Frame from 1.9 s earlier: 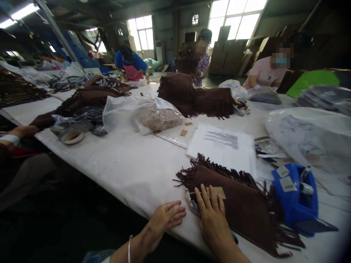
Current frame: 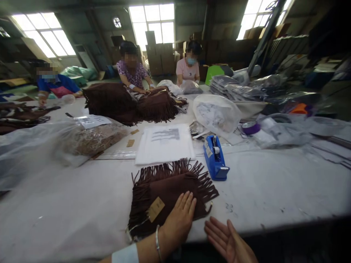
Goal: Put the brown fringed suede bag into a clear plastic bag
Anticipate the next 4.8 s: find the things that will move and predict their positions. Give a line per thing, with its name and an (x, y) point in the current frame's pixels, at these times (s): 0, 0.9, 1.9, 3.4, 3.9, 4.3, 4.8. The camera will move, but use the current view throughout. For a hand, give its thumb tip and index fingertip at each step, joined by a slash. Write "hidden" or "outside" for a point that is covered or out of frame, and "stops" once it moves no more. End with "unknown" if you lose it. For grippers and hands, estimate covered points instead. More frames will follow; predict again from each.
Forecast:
brown fringed suede bag: (169, 199) (158, 200) (158, 181) hidden hidden hidden (139, 185)
right hand: (230, 220)/(211, 221) (177, 216)/(170, 198) (177, 158)/(167, 173) unknown

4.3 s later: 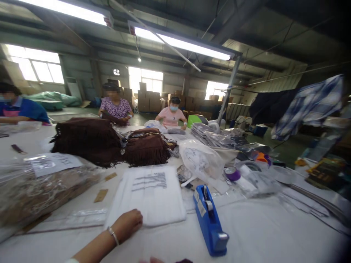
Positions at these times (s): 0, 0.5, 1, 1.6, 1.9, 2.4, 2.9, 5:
clear plastic bag: (148, 192) (149, 195) (149, 195) (147, 196) (148, 192) (149, 200) (148, 212) hidden
left hand: (139, 224)/(140, 227) (140, 222)/(138, 222) (146, 214)/(146, 216) (149, 211)/(145, 219) (153, 208)/(150, 212) (144, 202)/(148, 199) (124, 234)/(125, 238) unknown

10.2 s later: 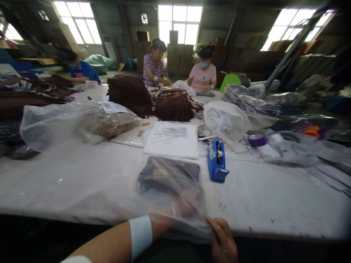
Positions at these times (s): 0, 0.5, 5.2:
clear plastic bag: (173, 194) (172, 195) (167, 185)
left hand: (201, 200)/(201, 197) (177, 254)/(186, 247) unknown
right hand: (211, 231)/(206, 218) (214, 235)/(205, 220) (165, 191)/(168, 178)

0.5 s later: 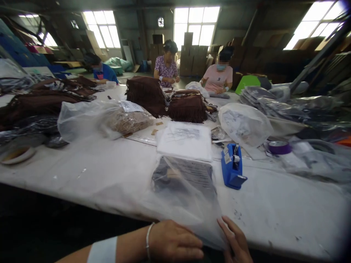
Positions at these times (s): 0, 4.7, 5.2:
clear plastic bag: (184, 196) (180, 185) (183, 186)
small white desiccant packet: hidden (178, 183) (193, 177)
right hand: (229, 243)/(220, 226) (177, 191)/(180, 178) (190, 188)/(195, 176)

